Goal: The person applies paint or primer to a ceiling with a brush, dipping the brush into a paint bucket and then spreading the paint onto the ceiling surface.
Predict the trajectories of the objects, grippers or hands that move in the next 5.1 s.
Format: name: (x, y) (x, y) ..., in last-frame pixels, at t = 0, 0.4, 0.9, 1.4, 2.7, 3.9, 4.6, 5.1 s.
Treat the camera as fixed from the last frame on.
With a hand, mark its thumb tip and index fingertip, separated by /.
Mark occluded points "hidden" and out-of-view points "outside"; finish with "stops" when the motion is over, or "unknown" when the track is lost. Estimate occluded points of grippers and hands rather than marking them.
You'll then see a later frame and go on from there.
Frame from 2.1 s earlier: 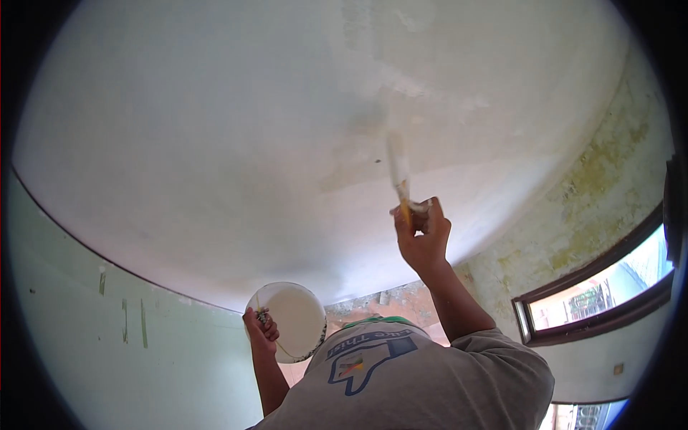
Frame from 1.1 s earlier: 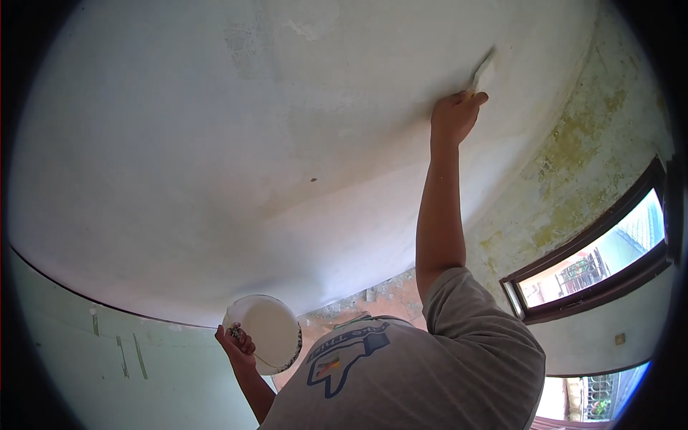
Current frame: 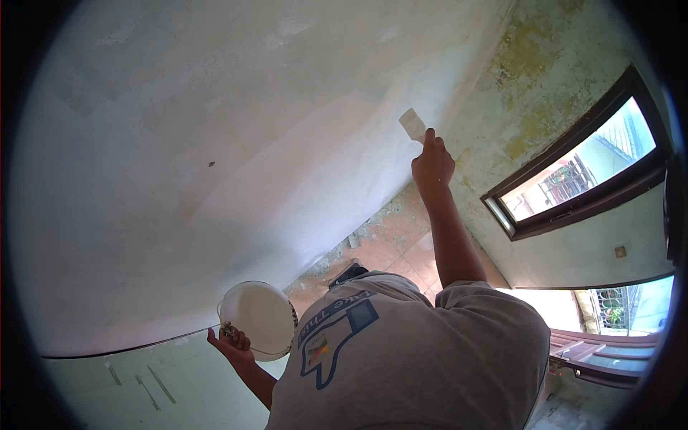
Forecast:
paintbrush with orange and yellow handle: (419, 134) (398, 155) (403, 116) (392, 124) (302, 226) (270, 306) (264, 286) (276, 207)
white paint bucket: (258, 320) (258, 320) (251, 320) (252, 325) (246, 326) (234, 338) (235, 338) (253, 327)
left hand: (208, 328)/(228, 325) (208, 328)/(228, 326) (210, 326)/(228, 325) (211, 325)/(230, 323) (201, 340)/(221, 329) (224, 338)/(227, 336) (218, 333)/(224, 332) (222, 329)/(228, 335)
right hand: (426, 155)/(428, 140) (412, 158)/(412, 151) (386, 102)/(388, 103) (386, 108)/(391, 109) (317, 220)/(311, 210) (273, 300)/(271, 298) (267, 269)/(279, 274) (305, 208)/(301, 215)

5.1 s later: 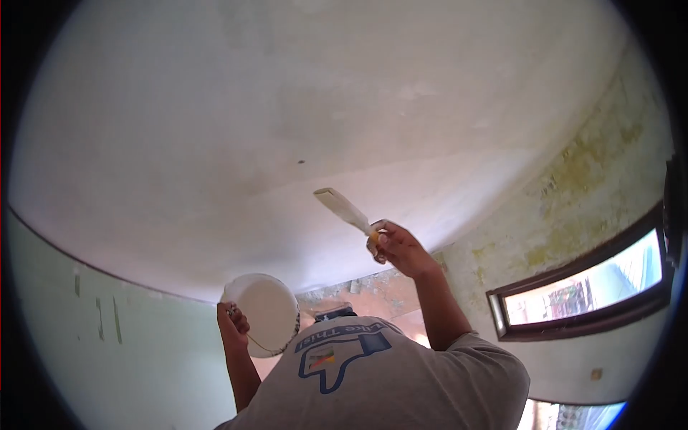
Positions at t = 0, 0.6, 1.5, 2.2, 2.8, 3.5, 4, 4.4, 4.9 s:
paintbrush with orange and yellow handle: (357, 219) (497, 163) (291, 61) (294, 64) (289, 78) (259, 64) (235, 41) (216, 52) (260, 157)
right hand: (382, 232)/(374, 235) (499, 188)/(508, 173) (309, 118)/(311, 86) (297, 114)/(301, 80) (318, 112)/(321, 90) (276, 114)/(266, 72) (249, 90)/(244, 62) (238, 99)/(233, 62) (277, 180)/(286, 156)

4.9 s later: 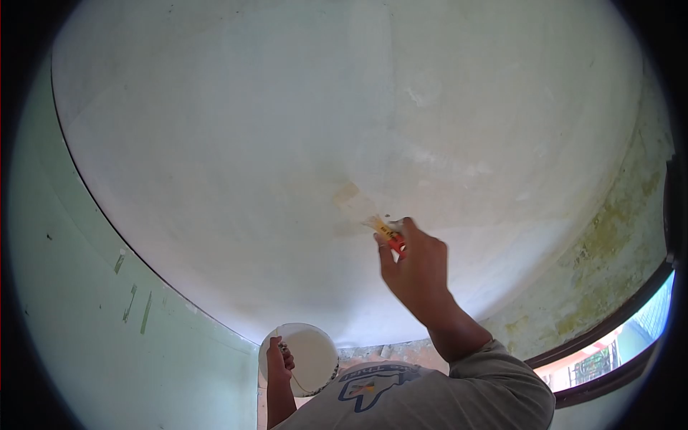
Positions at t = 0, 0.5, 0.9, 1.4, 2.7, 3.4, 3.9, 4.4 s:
paintbrush with orange and yellow handle: (373, 218) (400, 153) (395, 160) (390, 53) (410, 59) (376, 45) (395, 214) (455, 53)
right hand: (385, 239)/(394, 221) (419, 163)/(437, 147) (411, 158)/(426, 144) (399, 76)/(399, 65) (422, 96)/(418, 82) (390, 80)/(387, 68) (407, 246)/(407, 238) (456, 59)/(470, 63)

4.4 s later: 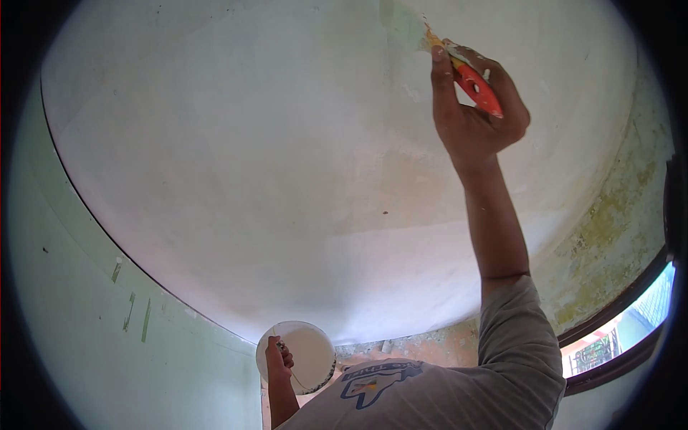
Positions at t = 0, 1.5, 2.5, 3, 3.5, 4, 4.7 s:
paintbrush with orange and yellow handle: (435, 45) (396, 234) (394, 256) (384, 312) (380, 321) (383, 333) (355, 330)
white paint bucket: (296, 357) (302, 357) (299, 357) (293, 355) (319, 353) (339, 342) (345, 316)
left hand: (277, 336)/(278, 347) (280, 334)/(280, 345) (280, 334)/(280, 345) (283, 335)/(288, 342) (314, 341)/(318, 349) (324, 334)/(328, 342) (333, 319)/(337, 321)
right hand: (437, 51)/(451, 54) (399, 242)/(405, 240) (399, 276)/(399, 268) (388, 303)/(390, 304) (385, 311)/(387, 314) (388, 332)/(386, 334) (361, 332)/(360, 335)

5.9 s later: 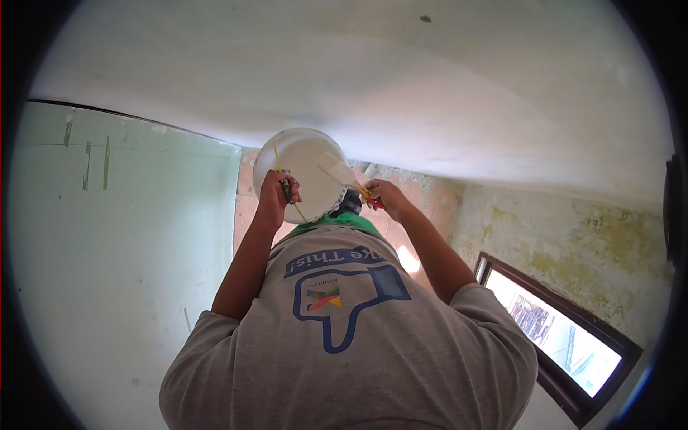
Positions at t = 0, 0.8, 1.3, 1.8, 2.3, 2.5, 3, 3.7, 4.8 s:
paintbrush with orange and yellow handle: (353, 183) (407, 91) (409, 83) (378, 114) (355, 118) (346, 78) (317, 104) (333, 120) (375, 72)
white paint bucket: (301, 175) (284, 198) (285, 197) (288, 194) (287, 193) (286, 195) (287, 201) (287, 203) (283, 197)
left hand: (282, 172)/(289, 177) (272, 166)/(272, 181) (274, 165)/(273, 179) (272, 163)/(274, 179) (271, 164)/(271, 180) (273, 166)/(272, 181) (276, 171)/(274, 186) (272, 172)/(272, 188) (270, 166)/(269, 181)
right hand: (371, 195)/(363, 190) (406, 125)/(409, 119) (407, 109)/(391, 110) (381, 136)/(364, 139) (354, 136)/(350, 146) (345, 108)/(343, 115) (320, 129)/(322, 136) (345, 148)/(350, 145) (372, 118)/(393, 87)

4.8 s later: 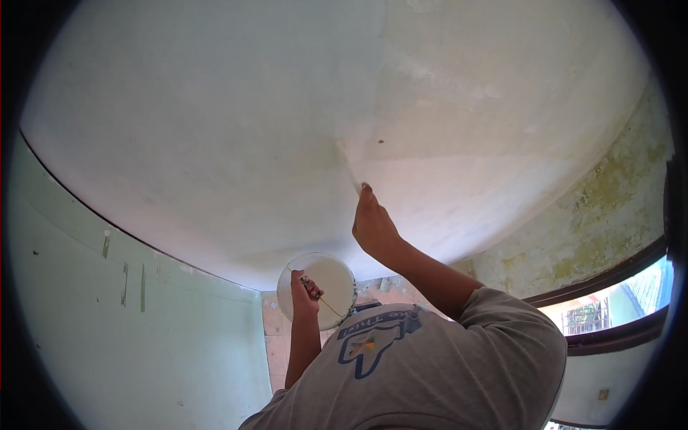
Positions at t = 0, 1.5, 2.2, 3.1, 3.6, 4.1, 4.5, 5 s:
paintbrush with orange and yellow handle: (355, 180) (383, 206) (382, 168) (375, 183) (382, 179) (375, 168) (376, 201) (375, 149)
right hand: (362, 207)/(367, 185) (384, 218)/(375, 221) (385, 188)/(373, 192) (378, 202)/(371, 208) (383, 193)/(375, 199) (377, 185)/(367, 193) (380, 213)/(372, 221) (369, 165)/(370, 172)

